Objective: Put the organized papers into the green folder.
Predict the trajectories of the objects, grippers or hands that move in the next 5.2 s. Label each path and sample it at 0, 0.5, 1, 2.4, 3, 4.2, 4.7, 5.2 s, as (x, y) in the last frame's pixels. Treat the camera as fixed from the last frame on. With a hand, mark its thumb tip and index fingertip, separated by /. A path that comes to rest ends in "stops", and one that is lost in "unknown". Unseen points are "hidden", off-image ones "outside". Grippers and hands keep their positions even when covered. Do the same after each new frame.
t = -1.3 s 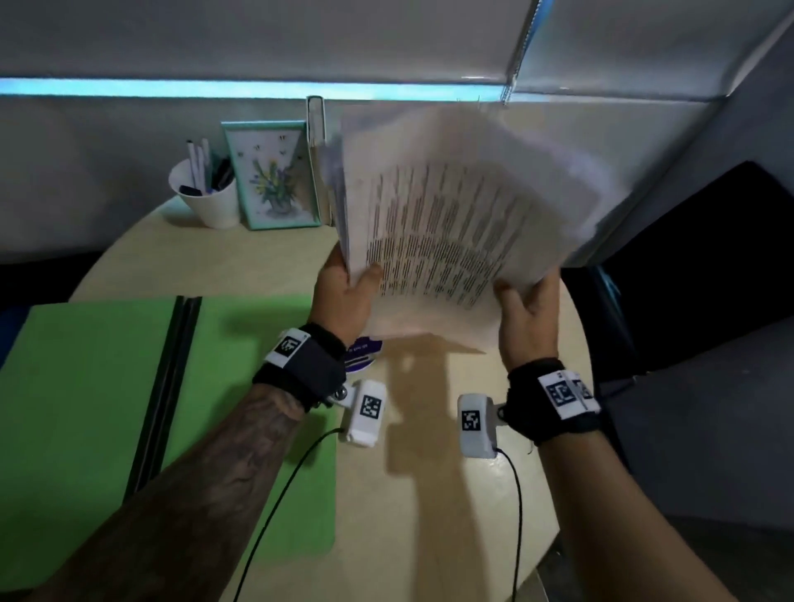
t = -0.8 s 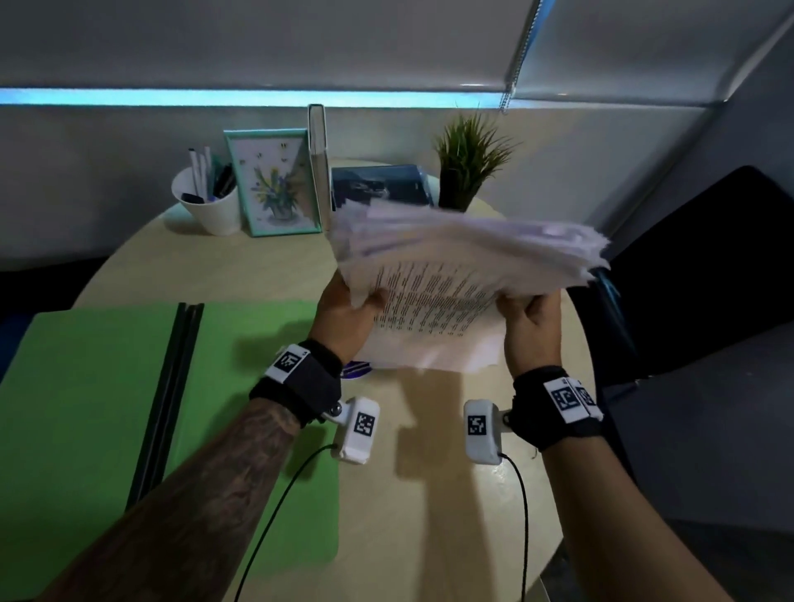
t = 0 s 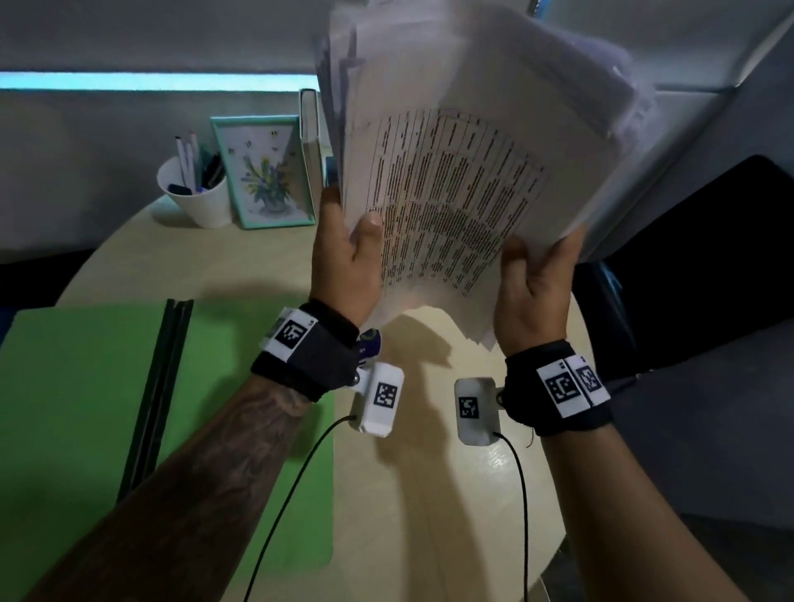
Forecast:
stack of printed papers: (462, 180) (447, 246) (461, 249) (465, 296) (452, 313) (421, 247) (452, 237) (473, 248)
left hand: (367, 220)/(348, 182) (384, 293)/(378, 274) (368, 210)/(391, 195) (338, 287)/(340, 274) (342, 291)/(346, 274) (367, 241)/(373, 234) (389, 258)/(384, 245) (387, 257)/(381, 228)
right hand: (517, 246)/(545, 216) (496, 293)/(511, 285) (535, 253)/(549, 213) (565, 332)/(571, 303) (552, 336)/(559, 304) (531, 288)/(498, 284) (497, 287)/(510, 263) (525, 302)/(545, 266)

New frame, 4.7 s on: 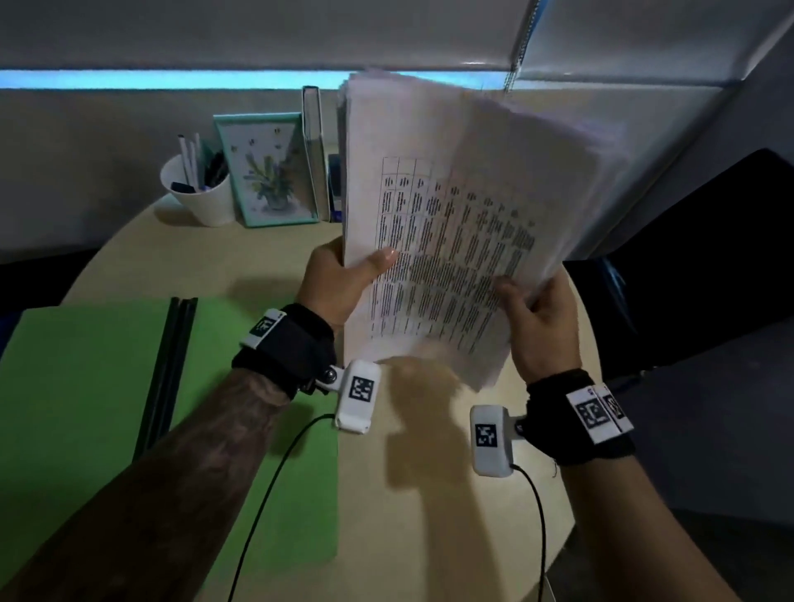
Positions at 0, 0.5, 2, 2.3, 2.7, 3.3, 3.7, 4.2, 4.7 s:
stack of printed papers: (457, 232) (477, 243) (474, 246) (491, 258) (464, 253) (303, 375) (242, 441) (239, 416) (250, 412)
green folder with black spine: (151, 416) (151, 416) (151, 416) (151, 416) (151, 416) (151, 416) (151, 416) (159, 429) (77, 420)
left hand: (393, 253)/(388, 241) (392, 253)/(385, 224) (396, 282)/(392, 252) (395, 304)/(393, 287) (395, 301)/(391, 277) (247, 418)/(247, 399) (168, 481)/(151, 462) outside outside
right hand: (501, 283)/(515, 259) (530, 297)/(550, 261) (503, 323)/(514, 303) (502, 322)/(517, 300) (498, 322)/(504, 306) (363, 419)/(357, 391) (298, 480)/(301, 453) (300, 445)/(312, 423) (299, 426)/(331, 396)

